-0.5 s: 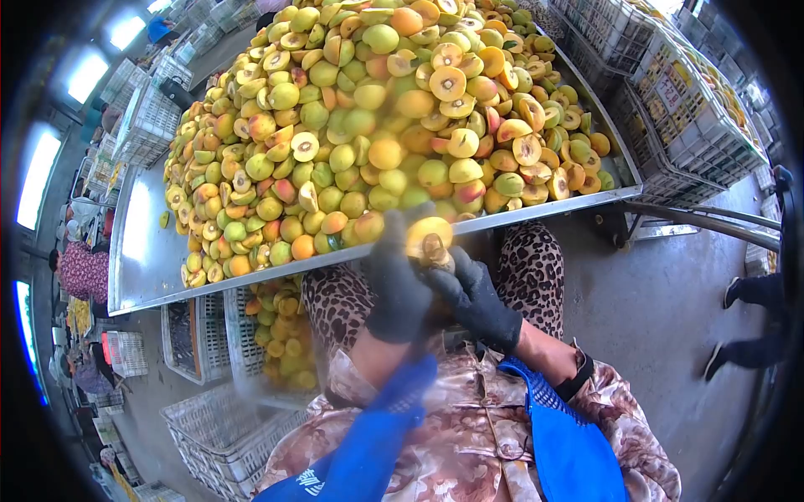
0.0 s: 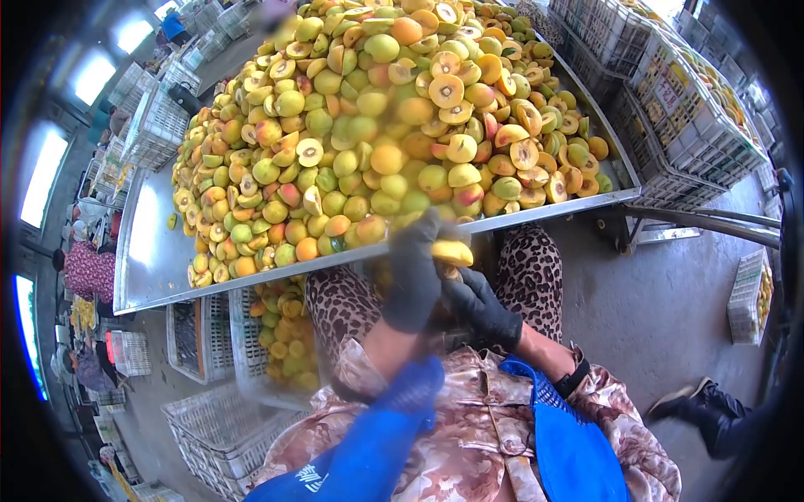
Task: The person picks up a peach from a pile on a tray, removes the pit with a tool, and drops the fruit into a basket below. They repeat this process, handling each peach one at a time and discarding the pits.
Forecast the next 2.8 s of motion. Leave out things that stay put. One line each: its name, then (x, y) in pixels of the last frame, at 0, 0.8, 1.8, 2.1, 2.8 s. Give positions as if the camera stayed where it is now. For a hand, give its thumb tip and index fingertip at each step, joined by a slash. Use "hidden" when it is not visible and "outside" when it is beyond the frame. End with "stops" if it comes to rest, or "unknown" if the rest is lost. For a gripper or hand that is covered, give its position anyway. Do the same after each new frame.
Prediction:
yellow peach half: (451, 252) (308, 284) hidden hidden hidden
yellow-orange peach half: hidden hidden (389, 226) (411, 236) (408, 241)
metal loop pitting tool: (450, 272) (414, 306) (417, 255) (440, 257) (422, 260)
left hand: (427, 211)/(455, 232) (286, 269)/(302, 271) (374, 229)/(389, 204) (374, 220)/(409, 210) (363, 215)/(404, 215)
right hand: (446, 282)/(437, 287) (417, 322)/(414, 312) (411, 275)/(413, 251) (437, 293)/(429, 268) (410, 278)/(411, 266)

